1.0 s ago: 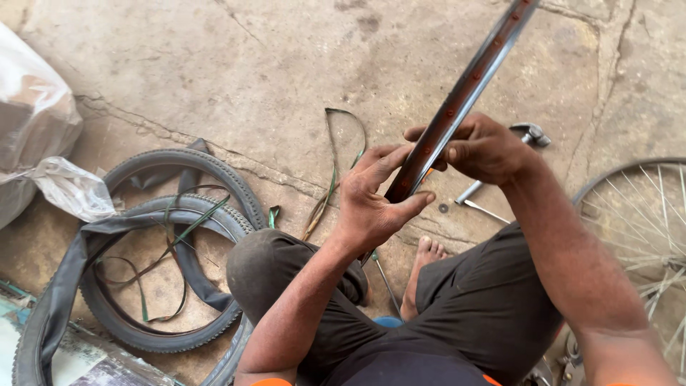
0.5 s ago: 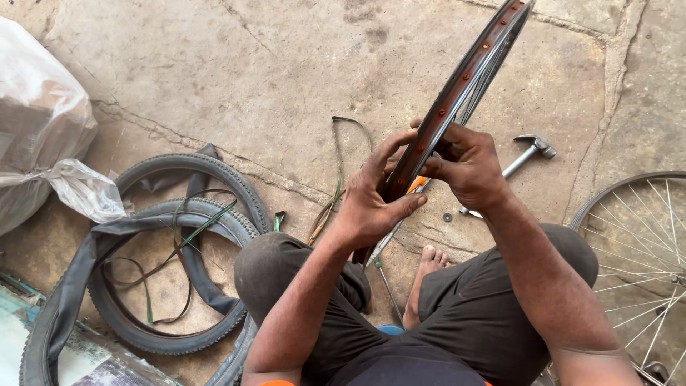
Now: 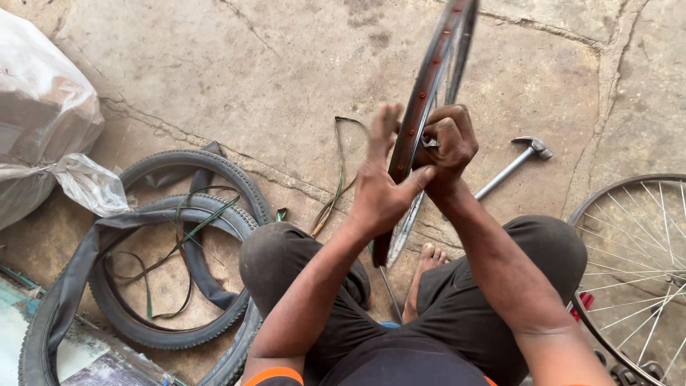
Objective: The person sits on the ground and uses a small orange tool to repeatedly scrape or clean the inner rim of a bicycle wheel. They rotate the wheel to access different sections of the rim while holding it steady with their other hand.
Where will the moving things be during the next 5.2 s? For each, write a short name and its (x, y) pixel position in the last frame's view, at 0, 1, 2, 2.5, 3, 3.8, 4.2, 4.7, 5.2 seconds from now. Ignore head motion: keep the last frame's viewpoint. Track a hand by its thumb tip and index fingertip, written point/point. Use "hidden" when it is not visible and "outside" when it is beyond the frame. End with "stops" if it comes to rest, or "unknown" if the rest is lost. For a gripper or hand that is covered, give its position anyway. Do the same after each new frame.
bicycle wheel with rusty rim: (424, 120) (454, 143) (430, 136) (429, 131) (432, 131) (434, 127) (421, 130) (416, 132) (415, 139)
small metal spoke wrench: (430, 142) hidden hidden (427, 148) (429, 148) hidden hidden (404, 162) (404, 149)
left hand: (430, 171)/(383, 103) (434, 200)/(430, 136) (433, 176)/(412, 120) (426, 172)/(409, 122) (430, 170)/(411, 118) (443, 194)/(420, 120) (430, 174)/(406, 115) (415, 171)/(391, 113) (414, 169)/(391, 112)
right hand: (401, 127)/(427, 138) (441, 166)/(419, 171) (409, 156)/(414, 145) (419, 146)/(426, 144) (424, 141)/(425, 144) (436, 139)/(433, 128) (427, 149)/(422, 132) (396, 160)/(397, 156) (408, 157)/(406, 140)

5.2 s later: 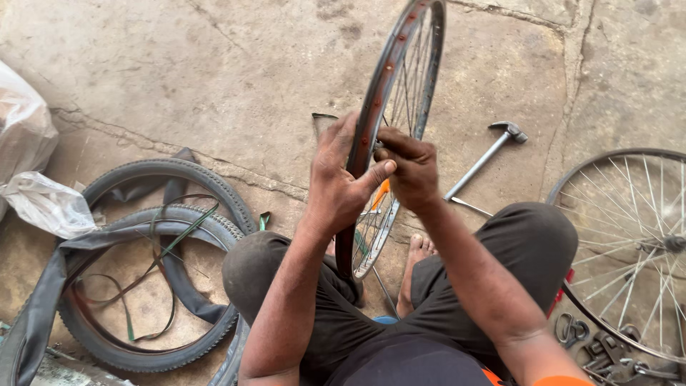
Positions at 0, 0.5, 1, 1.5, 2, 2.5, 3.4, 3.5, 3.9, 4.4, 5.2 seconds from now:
bicycle wheel with rusty rim: (390, 135) (393, 131) (399, 133) (401, 135) (396, 135) (404, 136) (402, 139) (403, 140) (401, 142) (404, 138) (410, 139)
small metal spoke wrench: (379, 146) hidden hidden hidden (394, 143) (395, 146) (395, 152) hidden hidden hidden hidden
left hand: (392, 167)/(364, 110) (397, 169)/(369, 109) (401, 172)/(374, 112) (403, 174)/(381, 115) (405, 174)/(382, 118) (406, 179)/(383, 118) (406, 180)/(384, 118) (407, 180)/(384, 120) (403, 175)/(382, 120) (404, 177)/(382, 119) (408, 184)/(384, 129)
right hand: (384, 153)/(381, 136) (384, 127)/(362, 132) (392, 154)/(388, 130) (397, 150)/(393, 138) (388, 155)/(396, 151) (402, 149)/(398, 131) (391, 160)/(400, 152) (382, 152)/(388, 148) (395, 157)/(389, 144) (391, 164)/(386, 149) (397, 139)/(378, 138)

